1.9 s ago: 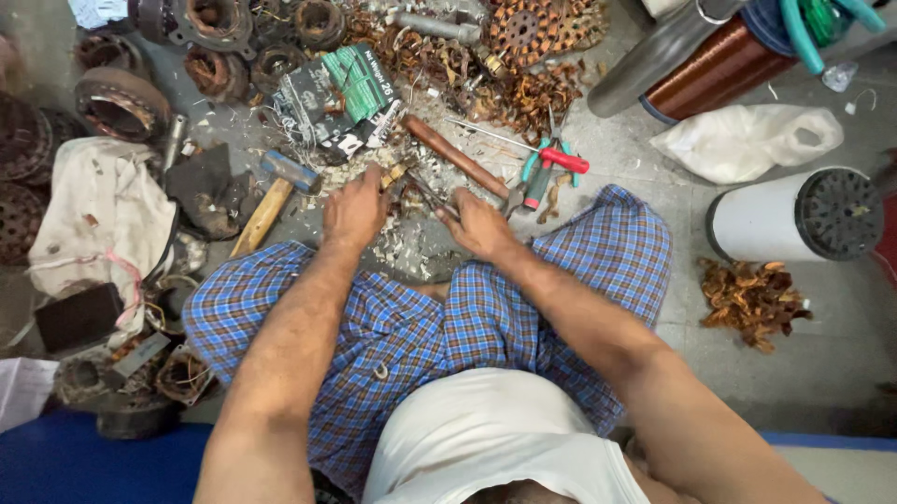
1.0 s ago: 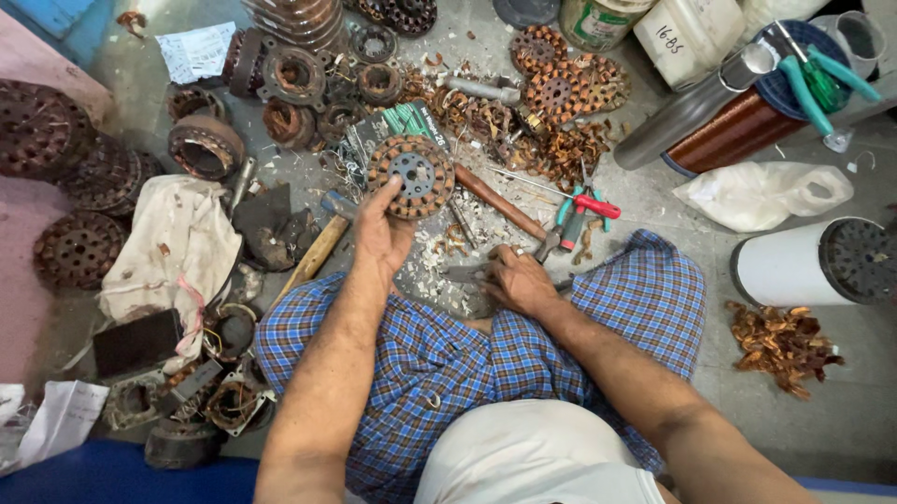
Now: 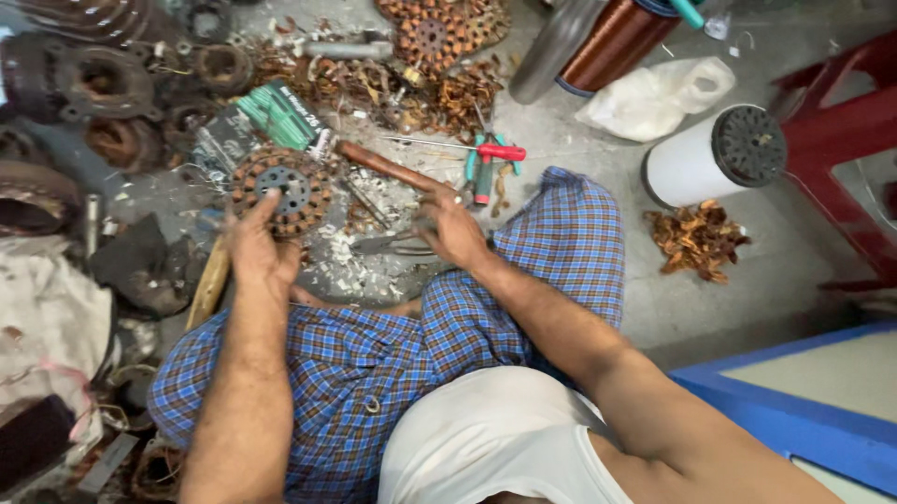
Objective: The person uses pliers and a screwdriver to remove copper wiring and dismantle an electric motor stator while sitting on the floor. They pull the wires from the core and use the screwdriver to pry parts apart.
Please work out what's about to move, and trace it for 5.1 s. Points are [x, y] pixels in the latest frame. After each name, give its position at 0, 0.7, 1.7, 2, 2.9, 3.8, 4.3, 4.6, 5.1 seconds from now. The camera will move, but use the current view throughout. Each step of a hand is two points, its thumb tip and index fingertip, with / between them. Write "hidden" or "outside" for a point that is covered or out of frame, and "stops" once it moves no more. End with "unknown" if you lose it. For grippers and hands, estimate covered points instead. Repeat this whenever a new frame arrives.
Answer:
round motor stator with copper coils and grey hub: [282, 192] [262, 190] [265, 206] [275, 204] [290, 197] [295, 188] [287, 189] [289, 190] [286, 179]
teal-handled long-nose pliers: [488, 143] [488, 143] [424, 202] [391, 230] [373, 256] [367, 264] [380, 261] [383, 259] [364, 256]
red-handled screwdriver: [478, 148] [480, 151] [440, 157] stops
left hand: [278, 197]/[240, 185] [259, 191]/[241, 194] [266, 218]/[226, 199] [283, 216]/[228, 209] [294, 216]/[241, 194] [295, 200]/[269, 183] [296, 203]/[260, 187] [298, 202]/[260, 184] [284, 201]/[254, 196]
right hand: [418, 227]/[418, 213] [516, 143]/[519, 144] [419, 224]/[414, 233] [389, 250]/[399, 246] [383, 255]/[404, 281] [379, 271]/[382, 295] [387, 276]/[387, 293] [387, 275]/[391, 289] [361, 261]/[371, 288]

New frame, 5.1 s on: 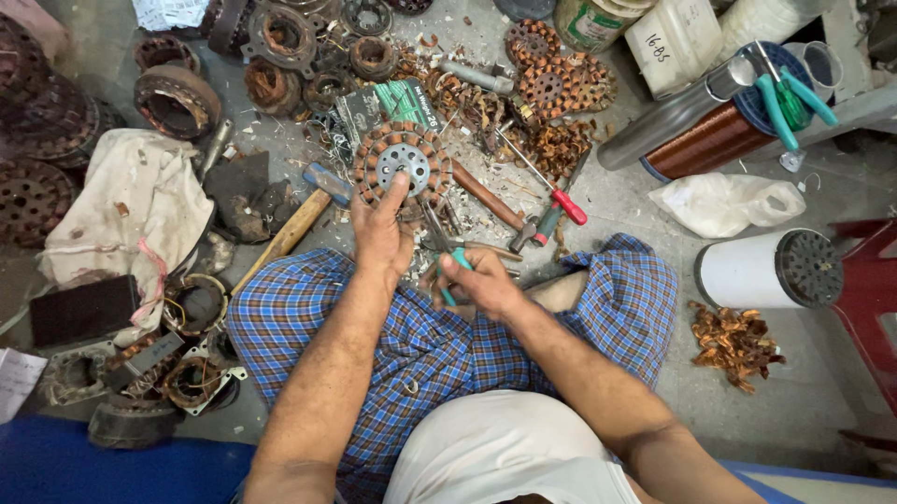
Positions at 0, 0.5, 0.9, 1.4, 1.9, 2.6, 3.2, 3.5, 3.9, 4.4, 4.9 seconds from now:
round motor stator with copper coils and grey hub: [402, 168] [408, 169] [399, 171] [412, 175] [412, 181] [414, 181] [423, 191] [416, 181] [405, 177] [415, 183] [413, 180]
teal-handled long-nose pliers: [448, 253] [449, 263] [482, 249] [487, 238] [471, 258] [472, 263] [468, 268] [445, 270] [484, 248] [472, 259] [471, 274]
left hand: [401, 183]/[362, 174] [407, 186]/[370, 170] [405, 184]/[368, 161] [418, 190]/[383, 161] [414, 195]/[387, 160] [417, 194]/[388, 162] [425, 201]/[400, 168] [410, 195]/[392, 176] [408, 188]/[382, 162] [420, 200]/[395, 169] [415, 192]/[396, 169]
right hand: [444, 257]/[439, 285] [458, 271]/[445, 297] [476, 270]/[473, 272] [479, 257]/[482, 261] [490, 249]/[488, 280] [495, 255]/[468, 283] [463, 285]/[473, 296] [447, 285]/[439, 304] [479, 265]/[477, 260] [484, 261]/[488, 295] [489, 281]/[459, 302]

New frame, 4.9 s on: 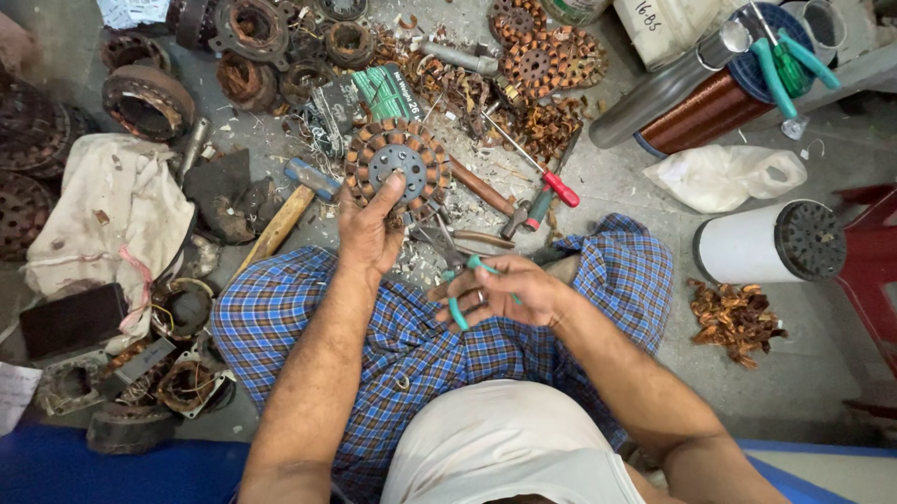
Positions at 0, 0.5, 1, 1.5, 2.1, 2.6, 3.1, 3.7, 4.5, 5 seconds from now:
teal-handled long-nose pliers: [461, 265] [457, 260] [434, 264] [479, 229] [465, 259] [457, 253] [432, 259] [480, 234] [457, 261] [459, 257]
left hand: [398, 183]/[378, 159] [402, 188]/[367, 160] [385, 181]/[351, 182] [398, 183]/[355, 158] [399, 184]/[371, 157] [401, 187]/[380, 156] [389, 180]/[365, 164] [403, 181]/[360, 158] [401, 182]/[384, 158] [408, 186]/[370, 156]
right hand: [481, 272]/[451, 294] [460, 265]/[471, 295] [431, 284]/[422, 293] [472, 247]/[473, 246] [480, 274]/[458, 289] [458, 259]/[464, 292] [428, 283]/[422, 299] [472, 249]/[476, 260] [479, 258]/[455, 287] [449, 269]/[463, 288]

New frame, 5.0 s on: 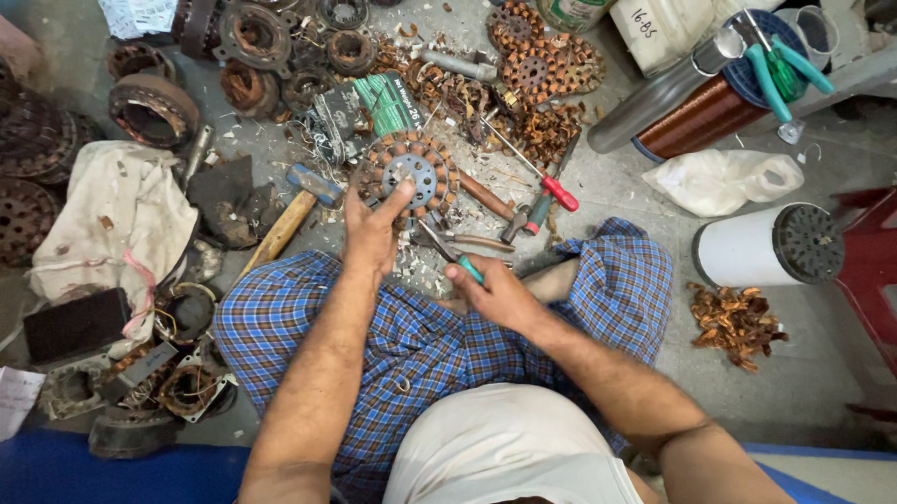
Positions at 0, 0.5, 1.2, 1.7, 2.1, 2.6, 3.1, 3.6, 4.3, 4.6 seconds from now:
teal-handled long-nose pliers: [457, 260] [465, 250] [466, 265] [455, 262] [455, 257] [434, 273] [473, 249] [471, 246] [457, 258] [460, 267]
left hand: [406, 190]/[369, 162] [391, 184]/[346, 179] [403, 191]/[370, 171] [393, 189]/[356, 182] [399, 191]/[358, 172] [386, 186]/[375, 175] [394, 189]/[360, 173] [399, 189]/[370, 168] [405, 196]/[380, 171] [404, 191]/[392, 172]
right hand: [447, 271]/[461, 291] [460, 269]/[453, 260] [483, 253]/[484, 301] [473, 260]/[448, 289] [457, 271]/[467, 296] [432, 292]/[430, 299] [467, 263]/[469, 259] [466, 263]/[472, 270] [468, 255]/[467, 298] [473, 284]/[453, 303]

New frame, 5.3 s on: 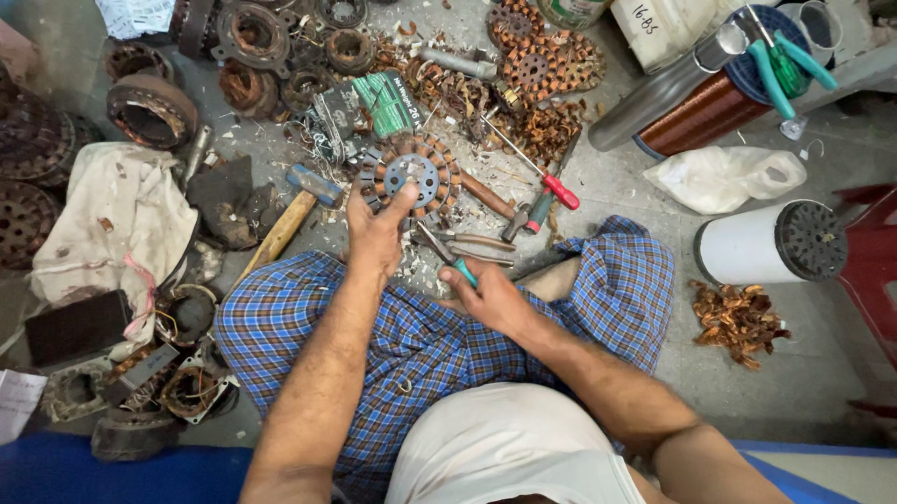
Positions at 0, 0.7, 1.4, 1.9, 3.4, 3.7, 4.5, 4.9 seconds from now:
round motor stator with copper coils and grey hub: [411, 181] [396, 176] [405, 181] [418, 189] [388, 172] [391, 172] [400, 182] [407, 181]
teal-handled long-nose pliers: [454, 262] [477, 241] [485, 244] [482, 252] [430, 273] [469, 238] [464, 264] [453, 263]
left hand: [410, 190]/[388, 162] [396, 185]/[354, 178] [406, 192]/[364, 173] [416, 198]/[380, 171] [386, 182]/[366, 167] [390, 184]/[348, 176] [401, 188]/[388, 163] [407, 191]/[394, 160]
right hand: [447, 274]/[446, 287] [472, 262]/[475, 264] [480, 263]/[484, 266] [475, 264]/[483, 278] [428, 294]/[419, 296] [467, 259]/[470, 264] [480, 280]/[460, 301] [475, 254]/[467, 290]

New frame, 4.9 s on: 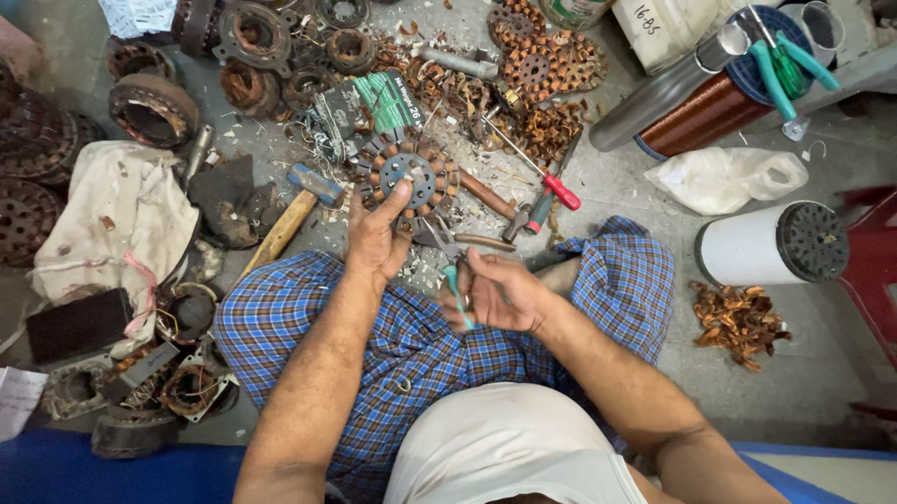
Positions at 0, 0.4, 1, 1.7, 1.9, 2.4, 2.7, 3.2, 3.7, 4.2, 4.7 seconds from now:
teal-handled long-nose pliers: [453, 260] [450, 254] [477, 240] [466, 263] [458, 264] [455, 260] [437, 258] [476, 242] [461, 251] [457, 260] [453, 258]
left hand: [407, 187]/[394, 156] [406, 192]/[385, 159] [395, 182]/[358, 169] [404, 183]/[384, 163] [405, 185]/[390, 158] [413, 182]/[378, 162] [402, 183]/[382, 162] [393, 180]/[351, 173] [402, 185]/[364, 168] [400, 186]/[371, 170] [403, 179]/[366, 164]
right hand: [475, 252]/[467, 288] [446, 263]/[449, 285] [472, 258]/[477, 265] [480, 278]/[463, 299] [479, 267]/[454, 292] [446, 271]/[457, 288] [438, 275]/[428, 289] [471, 259]/[476, 265] [474, 252]/[469, 283] [479, 261]/[447, 288] [446, 273]/[462, 290]

